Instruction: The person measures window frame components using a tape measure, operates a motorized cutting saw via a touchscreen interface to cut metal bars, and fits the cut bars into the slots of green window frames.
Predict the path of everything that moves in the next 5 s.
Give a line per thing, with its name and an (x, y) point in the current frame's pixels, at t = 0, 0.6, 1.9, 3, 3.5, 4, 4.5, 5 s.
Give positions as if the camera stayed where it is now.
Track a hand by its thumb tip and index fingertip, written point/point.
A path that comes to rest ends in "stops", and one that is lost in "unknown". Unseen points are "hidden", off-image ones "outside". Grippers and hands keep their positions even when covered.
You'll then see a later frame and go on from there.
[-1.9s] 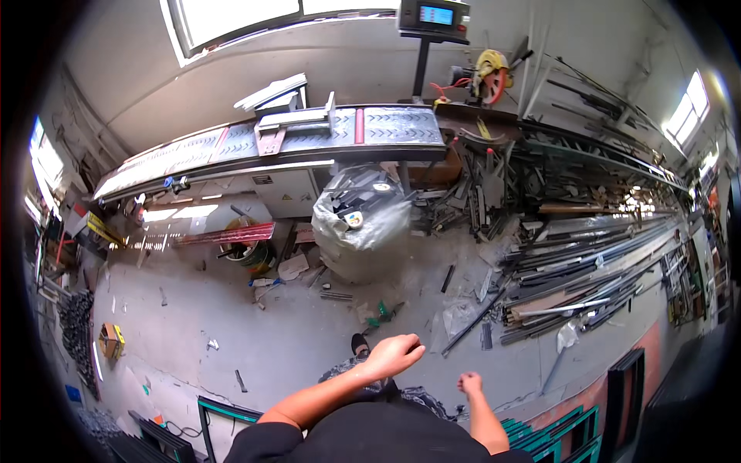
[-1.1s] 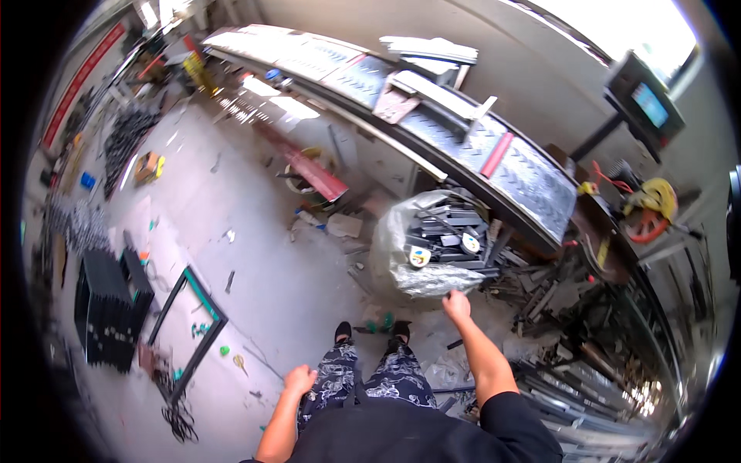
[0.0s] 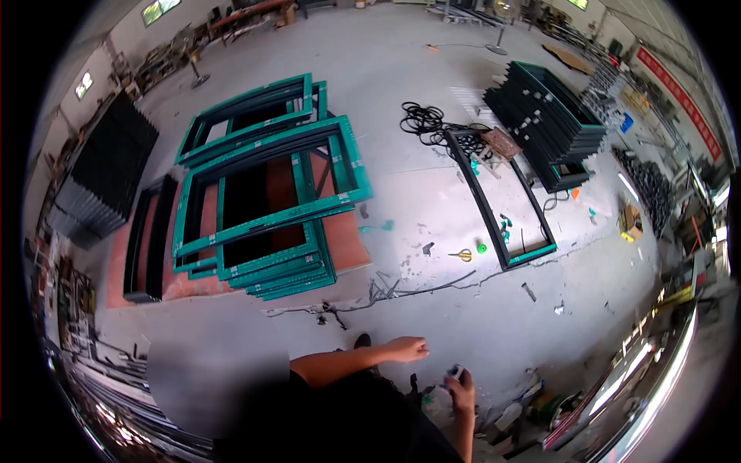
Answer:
blue and white tape measure: (456, 373) (388, 267) (432, 144) (369, 87) (373, 98) (407, 144) (414, 176) (394, 181)
left hand: (426, 357)/(421, 353) (392, 270)/(386, 269) (379, 149)/(383, 153) (309, 125)/(315, 127) (277, 206)/(281, 207) (295, 204)/(300, 206) (281, 231)/(284, 232) (263, 235)/(268, 238)
right hand: (449, 380)/(454, 369) (395, 274)/(390, 276) (423, 159)/(426, 166) (363, 100)/(367, 105) (377, 121)/(382, 124) (400, 161)/(406, 166) (405, 191)/(412, 196) (401, 201)/(407, 205)

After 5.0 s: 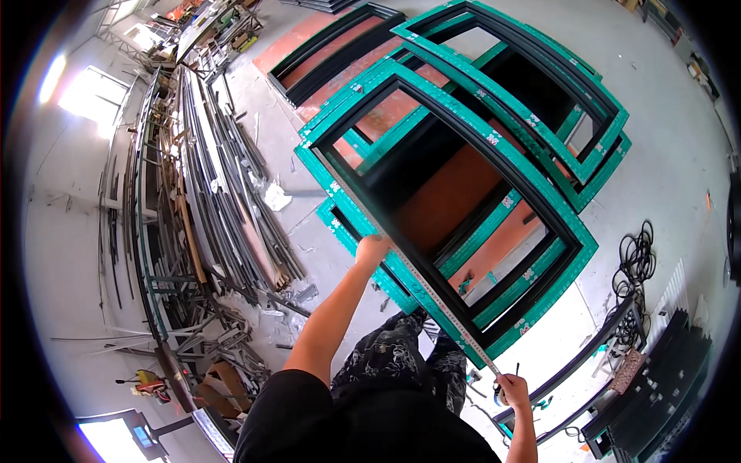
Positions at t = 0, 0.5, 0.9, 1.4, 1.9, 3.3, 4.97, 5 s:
blue and white tape measure: (502, 395) (502, 388) (500, 386) (501, 388) (497, 381) (493, 374) stops
left hand: (386, 242)/(387, 248) (381, 235)/(379, 243) (381, 234)/(381, 240) (379, 234)/(379, 239) (374, 226)/(372, 231) (373, 222)/(372, 226) (366, 217)/(366, 222) (366, 217)/(366, 222)
right hand: (500, 377)/(497, 384) (498, 371)/(499, 375) (497, 368)/(500, 377) (499, 370)/(501, 378) (495, 365)/(496, 372) (494, 353)/(496, 368) stops

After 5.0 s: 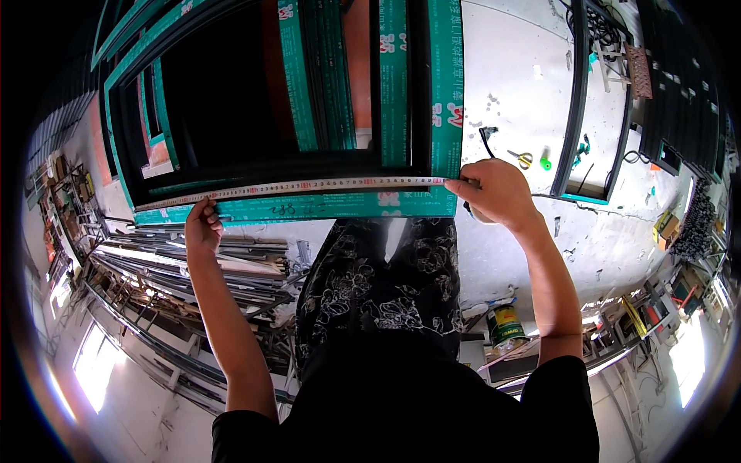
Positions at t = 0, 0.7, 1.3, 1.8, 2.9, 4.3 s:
blue and white tape measure: (479, 211) (481, 211) (480, 212) (480, 211) (537, 26) outside
left hand: (203, 198)/(208, 202) (204, 197)/(209, 199) (203, 199)/(208, 202) (203, 198)/(208, 201) (205, 31)/(214, 29) (176, 44)/(187, 45)
right hand: (451, 184)/(472, 194) (451, 185)/(473, 194) (452, 185)/(474, 194) (452, 185)/(475, 196) (504, 8)/(518, 24) outside

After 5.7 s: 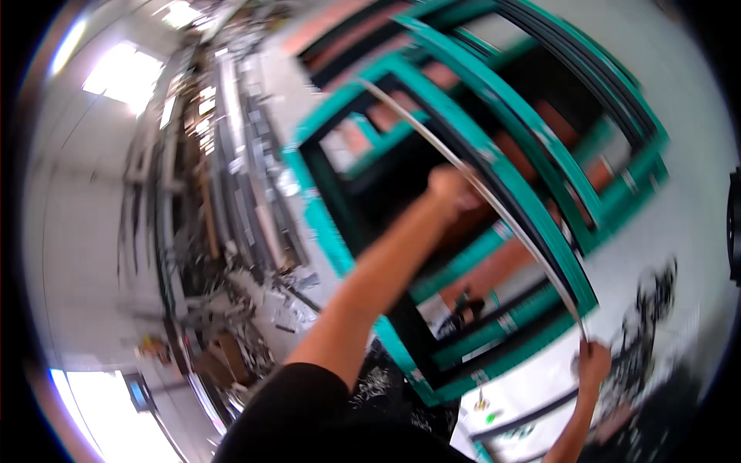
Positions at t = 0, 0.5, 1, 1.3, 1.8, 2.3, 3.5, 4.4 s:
blue and white tape measure: (582, 365) (369, 387) (263, 413) (244, 393) (202, 379) (193, 382) (209, 397) (213, 393)
left hand: (470, 166)/(475, 175) (330, 363)/(349, 365) (246, 417)/(250, 412) (238, 400)/(239, 396) (204, 384)/(203, 379) (193, 378)/(191, 377) (213, 404)/(208, 400) (216, 400)/(212, 396)
right hand: (583, 341)/(585, 354) (344, 371)/(357, 368) (258, 410)/(269, 412) (244, 393)/(252, 396) (197, 379)/(204, 380) (187, 382)/(193, 381) (147, 399)/(143, 401) (149, 402)/(144, 405)

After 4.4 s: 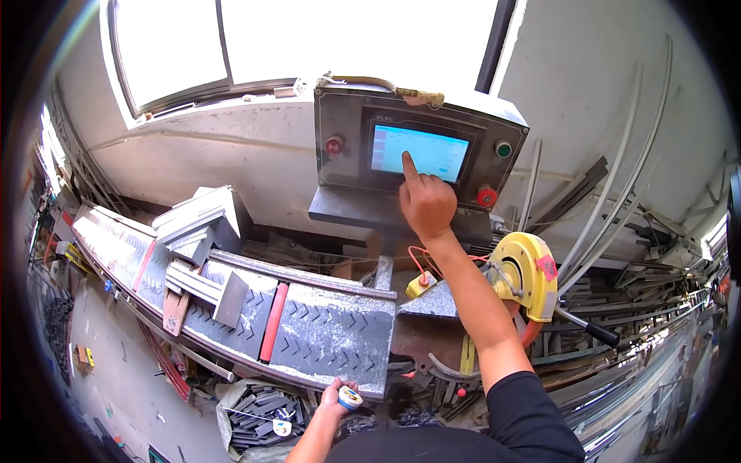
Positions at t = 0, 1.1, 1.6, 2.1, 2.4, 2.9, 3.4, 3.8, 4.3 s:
blue and white tape measure: (350, 398) (348, 406) (348, 410) (347, 408) (348, 409) (346, 409) (347, 409) (342, 411) (348, 406)
left hand: (335, 378)/(345, 383) (333, 386)/(343, 390) (332, 391)/(342, 395) (331, 390)/(342, 394) (332, 390)/(343, 394) (330, 392)/(342, 395) (332, 392)/(343, 396) (327, 394)/(337, 398) (334, 389)/(344, 393)
right hand: (411, 183)/(408, 153) (408, 187)/(400, 168) (437, 178)/(442, 156) (403, 188)/(396, 164) (422, 183)/(424, 157) (409, 188)/(405, 164) (409, 184)/(402, 149) (443, 205)/(436, 183) (444, 205)/(438, 181)

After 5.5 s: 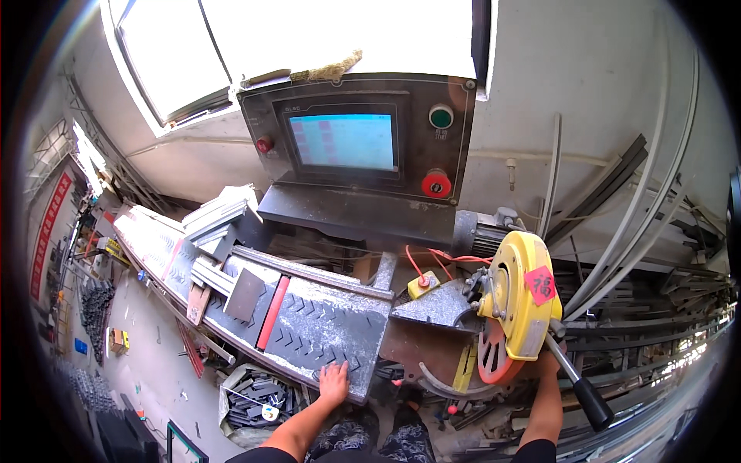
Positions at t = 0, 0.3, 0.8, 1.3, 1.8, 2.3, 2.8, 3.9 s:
black metal bar: hidden hidden (457, 363) (381, 341) (361, 325) (375, 328) (367, 324) (379, 319)
yellow saw head with lever handle: (521, 301) (521, 301) (521, 301) (521, 301) (521, 301) (521, 301) (521, 301) (489, 332)
left hand: (348, 382)/(344, 362) (351, 386)/(346, 367) (352, 378)/(349, 364) (364, 341)/(365, 333) (319, 316)/(320, 313) (373, 337)/(374, 324) (377, 328)/(376, 322) (375, 328)/(372, 320)
right hand: (542, 345)/(561, 337) (543, 347)/(550, 341) (495, 354)/(492, 346) (389, 364)/(394, 354) (443, 344)/(437, 350) (436, 334)/(427, 344) (477, 382)/(491, 367) (465, 451)/(472, 455)

